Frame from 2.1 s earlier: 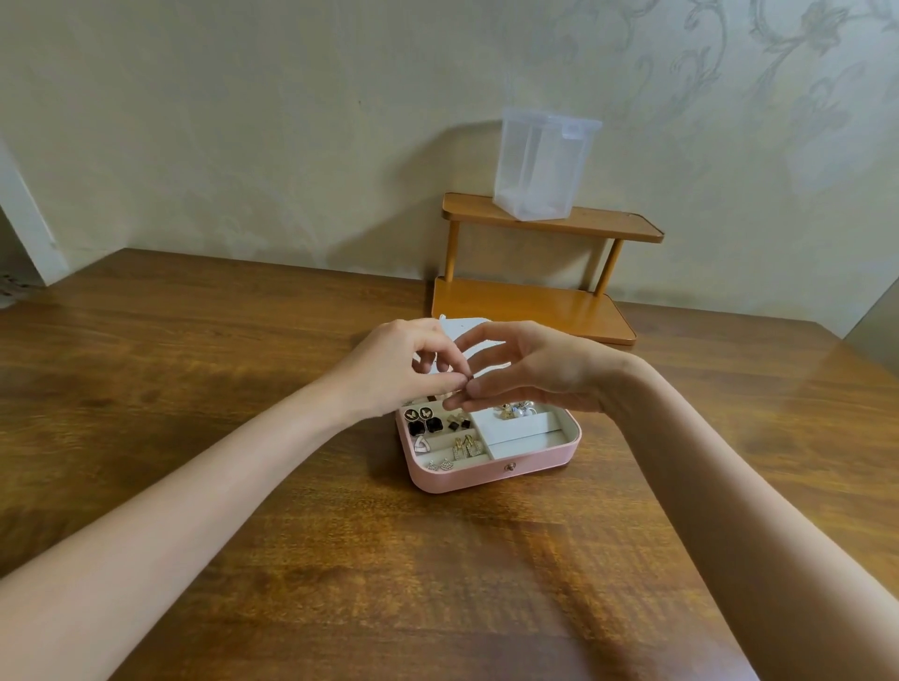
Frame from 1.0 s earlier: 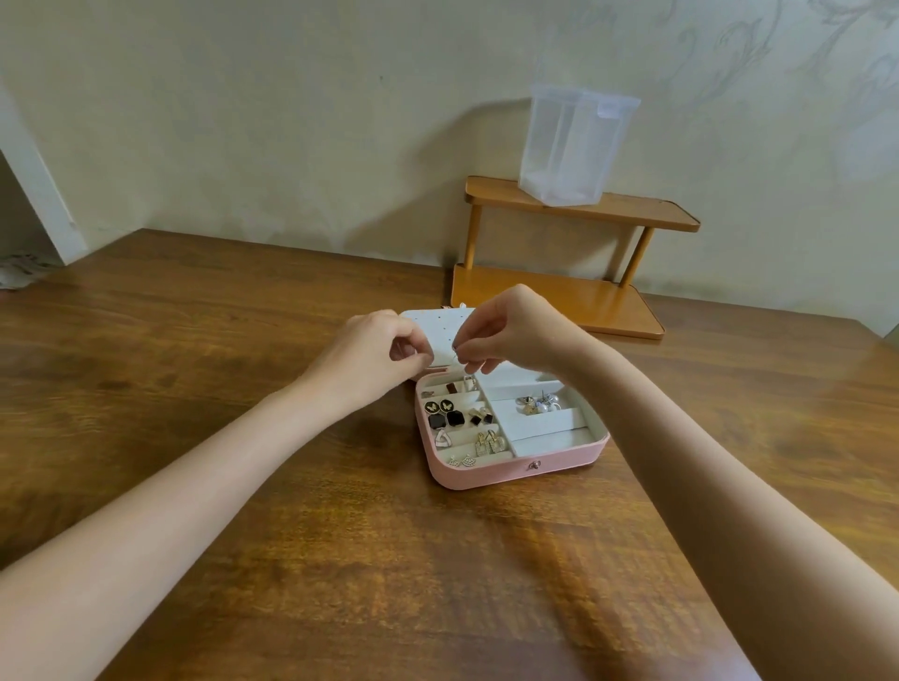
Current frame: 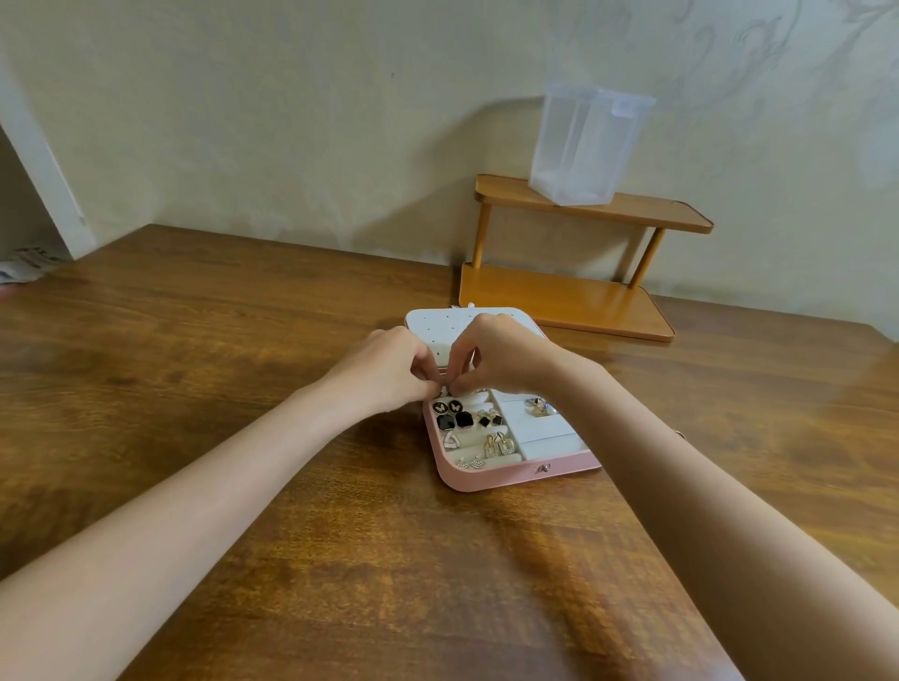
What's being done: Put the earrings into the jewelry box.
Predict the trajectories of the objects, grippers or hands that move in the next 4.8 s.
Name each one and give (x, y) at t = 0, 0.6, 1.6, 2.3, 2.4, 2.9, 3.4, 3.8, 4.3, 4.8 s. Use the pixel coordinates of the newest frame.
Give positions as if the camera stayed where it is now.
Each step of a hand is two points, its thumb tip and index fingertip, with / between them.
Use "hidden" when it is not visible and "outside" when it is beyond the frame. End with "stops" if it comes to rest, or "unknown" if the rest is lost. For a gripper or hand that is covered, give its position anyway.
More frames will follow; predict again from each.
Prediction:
pink jewelry box: (506, 407) (506, 407) (506, 407) (506, 407) (506, 407) (506, 407) (506, 407) (506, 402) (496, 402) (460, 403)
gold ring-shaped earring: hidden hidden hidden (473, 413) (464, 416) (508, 374) (502, 395) (497, 411) stops
left hand: (441, 381)/(442, 379) (437, 365)/(447, 367) (541, 361)/(555, 373) (466, 431)/(470, 426) (461, 437)/(465, 427) (453, 417)/(454, 411) (430, 362)/(426, 352) (426, 358)/(416, 338) (420, 336)/(399, 335) (380, 349)/(380, 344)
right hand: (449, 384)/(440, 381) (464, 366)/(459, 366) (608, 379)/(608, 377) (476, 410)/(479, 403) (467, 420)/(467, 410) (508, 372)/(513, 365) (475, 390)/(468, 386) (506, 363)/(500, 362) (464, 388)/(465, 384) (546, 374)/(526, 379)

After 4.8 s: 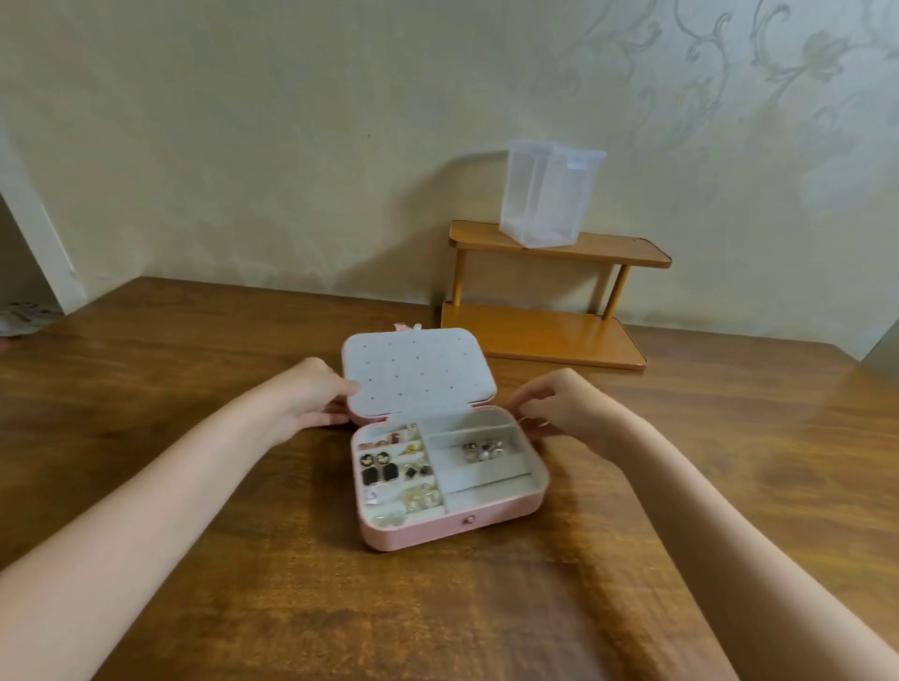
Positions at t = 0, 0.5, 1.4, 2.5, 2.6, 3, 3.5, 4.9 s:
pink jewelry box: (440, 441) (363, 449) (502, 448) (504, 450) (504, 450) (504, 450) (504, 450) (493, 449)
dark ring-shaped earring: hidden hidden (458, 400) (496, 380) (523, 402) (530, 450) (540, 429) (441, 491)
left hand: (361, 391)/(362, 386) (293, 397)/(299, 393) (425, 397)/(418, 390) (441, 376)/(446, 376) (423, 389)/(430, 386) (446, 374)/(462, 375) (528, 452)/(520, 451) (417, 388)/(416, 410)
right hand: (522, 409)/(503, 414) (454, 370)/(445, 332) (473, 394)/(469, 390) (507, 363)/(510, 366) (527, 386)/(528, 388) (533, 454)/(559, 451) (516, 423)/(536, 444) (528, 403)/(534, 408)

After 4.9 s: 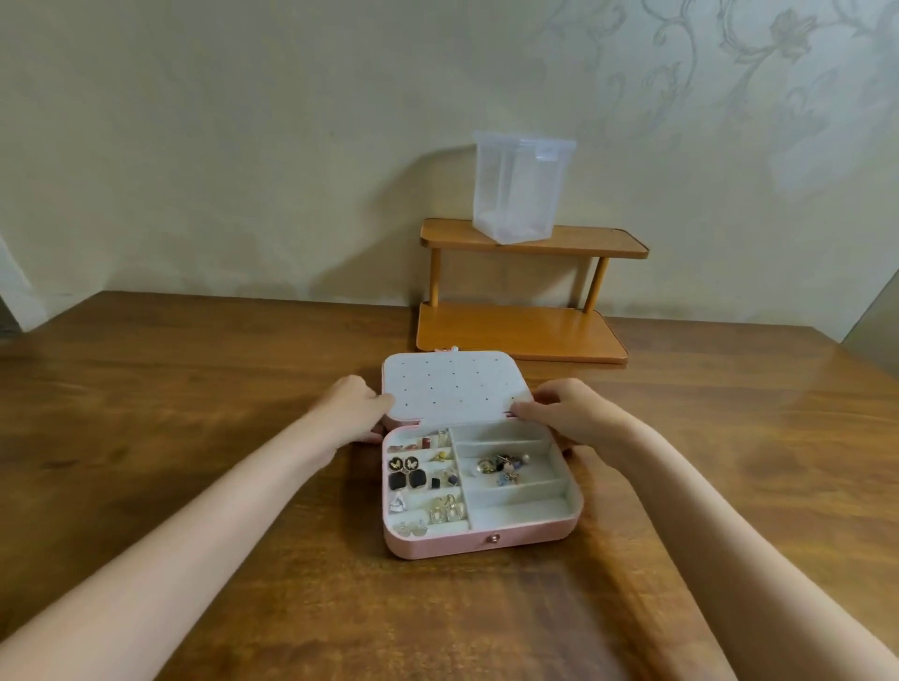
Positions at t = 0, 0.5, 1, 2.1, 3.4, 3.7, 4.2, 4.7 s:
pink jewelry box: (472, 455) (273, 449) (397, 451) (463, 465) (463, 465) (463, 465) (471, 457) (470, 468)
triangular earring: hidden (557, 483) (559, 490) (388, 456) (403, 507) stops
left hand: (391, 397)/(391, 419) (211, 402)/(220, 402) (329, 402)/(344, 401) (389, 456)/(391, 420) (402, 486)/(394, 482) (383, 405)/(382, 400) (389, 378)/(378, 345) (403, 392)/(406, 361)
right hand: (506, 406)/(513, 410) (487, 374)/(467, 377) (551, 488)/(546, 476) (390, 455)/(388, 450) (401, 497)/(404, 490) (466, 389)/(469, 398) (513, 393)/(521, 356) (506, 388)/(515, 347)

